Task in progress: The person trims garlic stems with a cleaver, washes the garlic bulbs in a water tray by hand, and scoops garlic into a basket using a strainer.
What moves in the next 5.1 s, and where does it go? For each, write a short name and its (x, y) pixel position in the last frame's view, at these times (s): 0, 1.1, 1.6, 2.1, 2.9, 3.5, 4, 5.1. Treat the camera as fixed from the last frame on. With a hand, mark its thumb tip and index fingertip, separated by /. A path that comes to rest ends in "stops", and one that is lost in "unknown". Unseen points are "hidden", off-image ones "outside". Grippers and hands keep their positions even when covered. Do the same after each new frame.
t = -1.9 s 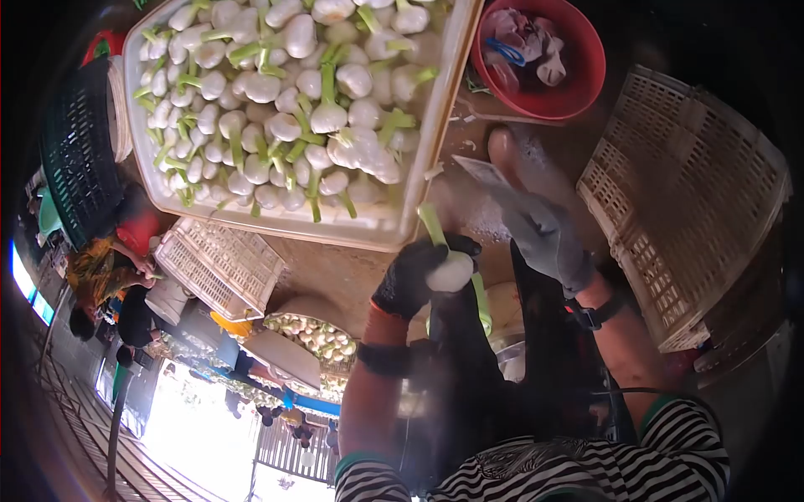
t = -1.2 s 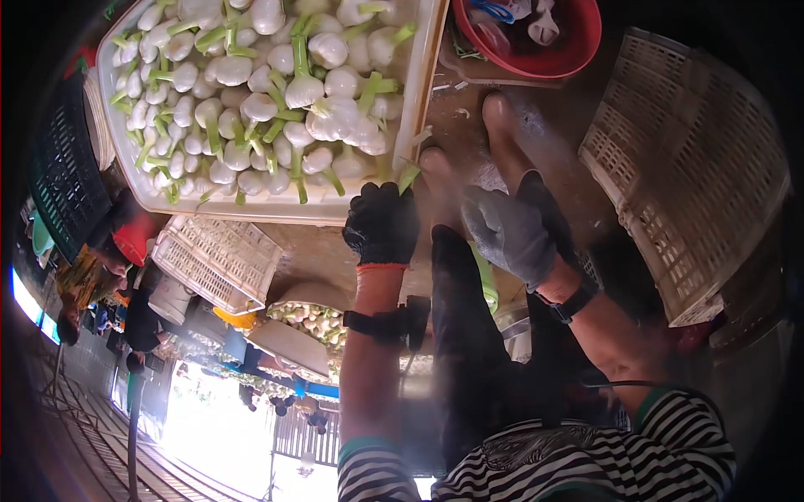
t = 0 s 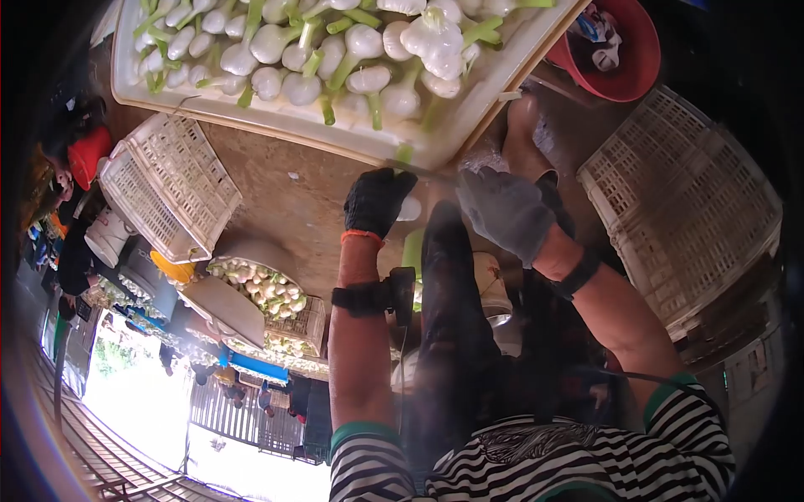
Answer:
cleaver with light wooden handle: (430, 176) (429, 172) (503, 146) (612, 123) (585, 78) (592, 82) (598, 85) (598, 85)
cleaver with dark steel blade: hidden hidden hidden hidden hidden hidden (603, 33) (614, 106)
garlic bulb with long green stem: (407, 208) (404, 206) (458, 252) (537, 228) (576, 196) (559, 199) (547, 205) (555, 215)
left hand: (412, 176)/(401, 186) (408, 176)/(402, 184) (471, 231)/(470, 227) (549, 199)/(546, 203) (584, 172)/(577, 175) (565, 171)/(561, 176) (551, 177)/(546, 181) (552, 170)/(574, 188)
right hand: (467, 195)/(473, 185) (472, 190)/(475, 186) (515, 196)/(507, 197) (635, 144)/(622, 141) (614, 67)/(601, 72) (611, 38)/(614, 19) (669, 53)/(657, 46) (623, 163)/(612, 159)

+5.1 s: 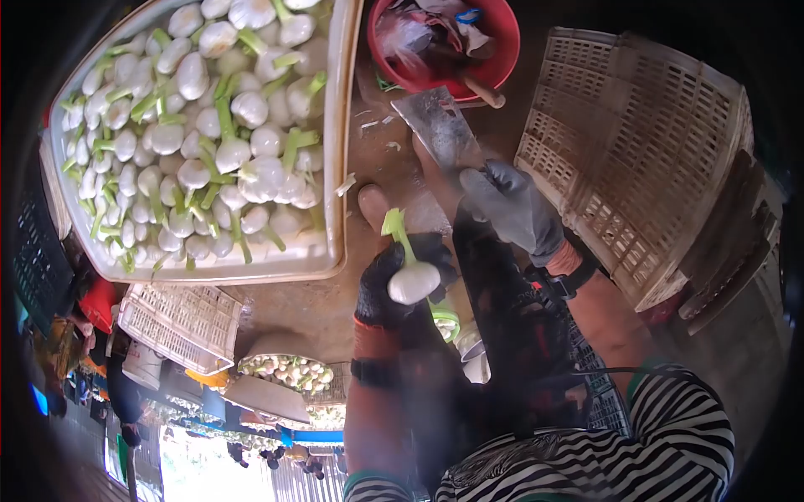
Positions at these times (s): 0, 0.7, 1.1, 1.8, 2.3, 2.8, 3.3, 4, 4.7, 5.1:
cleaver with dark steel blade: (438, 131) (399, 105) (377, 117) (393, 4) outside outside outside (428, 91) (399, 182) (425, 176)
garlic bulb with long green stem: (413, 281) (339, 110) (340, 111) (339, 19) outside outside (331, 75) (345, 250) (337, 317) (320, 348)
large lumpy garlic bulb: (268, 179) (268, 179) (268, 179) (268, 179) (268, 179) (268, 179) (268, 179) (268, 179) (268, 179) (258, 240)
left hand: (391, 245)/(432, 240) (339, 118)/(319, 121) (336, 122)/(316, 128) (342, 24)/(315, 30) outside outside/(317, 1) (333, 6)/(325, 10) (329, 220)/(336, 179) (315, 303)/(309, 282) (274, 164)/(232, 163)
right hand: (472, 188)/(465, 186) (438, 148)/(445, 137) (412, 160)/(422, 161) (431, 47)/(441, 54) outside (440, 10)/(448, 11) (439, 30)/(435, 26) (468, 134)/(470, 134) (418, 199)/(412, 185) (444, 212)/(448, 210)

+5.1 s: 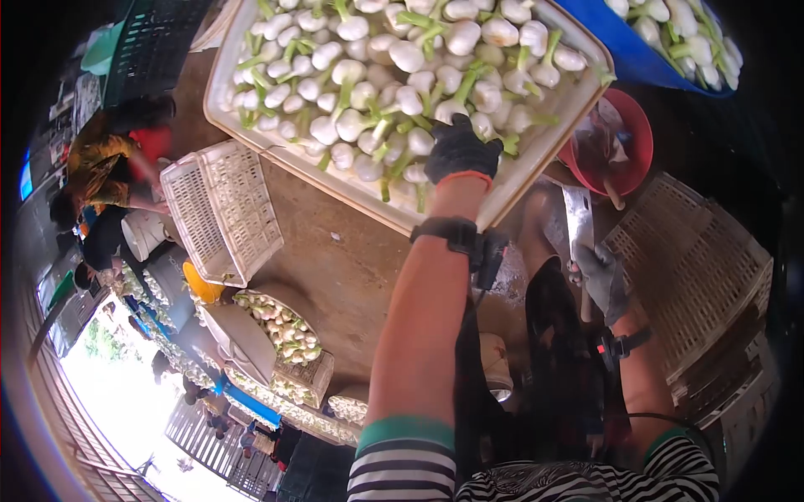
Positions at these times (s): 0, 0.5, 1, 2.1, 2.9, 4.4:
cleaver with dark steel blade: (578, 223) (599, 224) (587, 233) (224, 167) (181, 133) (83, 108)
garlic bulb with long green stem: (431, 303) (396, 324) (357, 348) (54, 187) hidden hidden
large lumpy garlic bulb: (445, 188) (402, 241) (355, 303) (53, 159) hidden hidden
left hand: (500, 147)/(459, 120) (486, 149)/(470, 128) (341, 319)/(351, 296) (46, 175)/(51, 158) outside (126, 143)/(145, 142)
right hand: (578, 252)/(578, 253) (599, 252)/(602, 261) (570, 288)/(575, 284) (212, 222)/(241, 219) (151, 182)/(165, 178) (67, 142)/(87, 139)

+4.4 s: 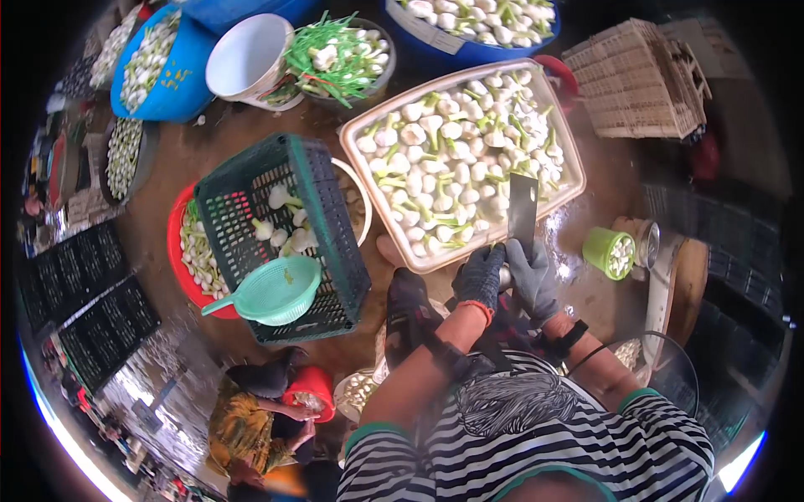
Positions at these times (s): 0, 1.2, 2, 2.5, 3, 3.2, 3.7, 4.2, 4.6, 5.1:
cleaver with dark steel blade: (523, 211) (614, 291) (622, 257) (632, 255) (596, 269) (577, 257) (561, 257) (569, 223) (569, 236) (561, 237)
white garlic bulb with stem: (502, 276) (591, 279) (587, 298) (541, 289) (482, 248) (424, 229) hidden hidden hidden hidden
left hand: (500, 250)/(497, 250) (590, 293)/(583, 284) (592, 302)/(596, 302) (546, 288)/(547, 286) (475, 228)/(485, 211) (422, 212)/(426, 196) (333, 182)/(331, 179) (447, 122)/(428, 115) (487, 137)/(474, 110) (458, 170)/(447, 167)
right hand: (514, 246)/(512, 243) (612, 307)/(620, 294) (617, 280)/(605, 275) (617, 277)/(615, 273) (587, 279)/(584, 288) (569, 275)/(566, 282) (557, 275)/(557, 285) (569, 241)/(570, 248) (568, 248)/(569, 254) (560, 249)/(562, 254)

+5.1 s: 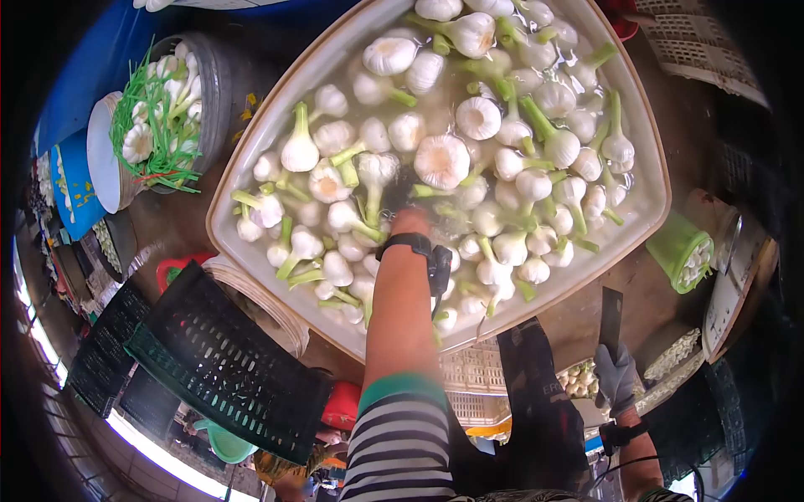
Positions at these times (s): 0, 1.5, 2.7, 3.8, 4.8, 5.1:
left hand: (431, 193)/(414, 186) (433, 254)/(420, 234) (492, 196)/(479, 184) (495, 108)/(479, 109) (558, 35)/outside (562, 159)/(554, 121)
right hand: (602, 349)/(603, 356) (592, 354)/(596, 362) (611, 352)/(609, 360) (613, 350)/(611, 358) (614, 337)/(611, 346) (616, 342)/(614, 348)

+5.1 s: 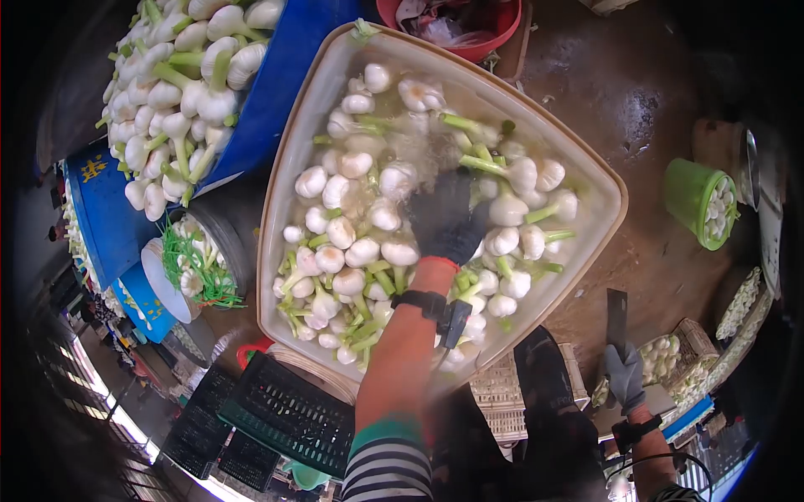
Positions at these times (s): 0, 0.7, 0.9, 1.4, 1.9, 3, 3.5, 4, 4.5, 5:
cleaver with dark steel blade: (617, 319) (618, 313) (618, 316) (656, 308) (535, 280) (314, 337) (311, 349) (309, 351) (309, 350) (256, 361)
left hand: (483, 205)/(462, 174) (388, 103)/(344, 76) (382, 113)/(362, 111) (600, 348)/(602, 288) (525, 351)/(506, 319) (362, 367)/(344, 358) (357, 375)/(344, 366) (350, 375)/(340, 368) (347, 370)/(339, 364) (295, 380)/(286, 373)
right hand: (611, 348)/(612, 354) (613, 341)/(613, 347) (613, 343)/(613, 350) (638, 335)/(637, 340) (521, 333)/(516, 336) (348, 201)/(357, 186) (397, 235)/(401, 232) (512, 284)/(508, 252) (417, 300)/(392, 278) (388, 321)/(390, 285)

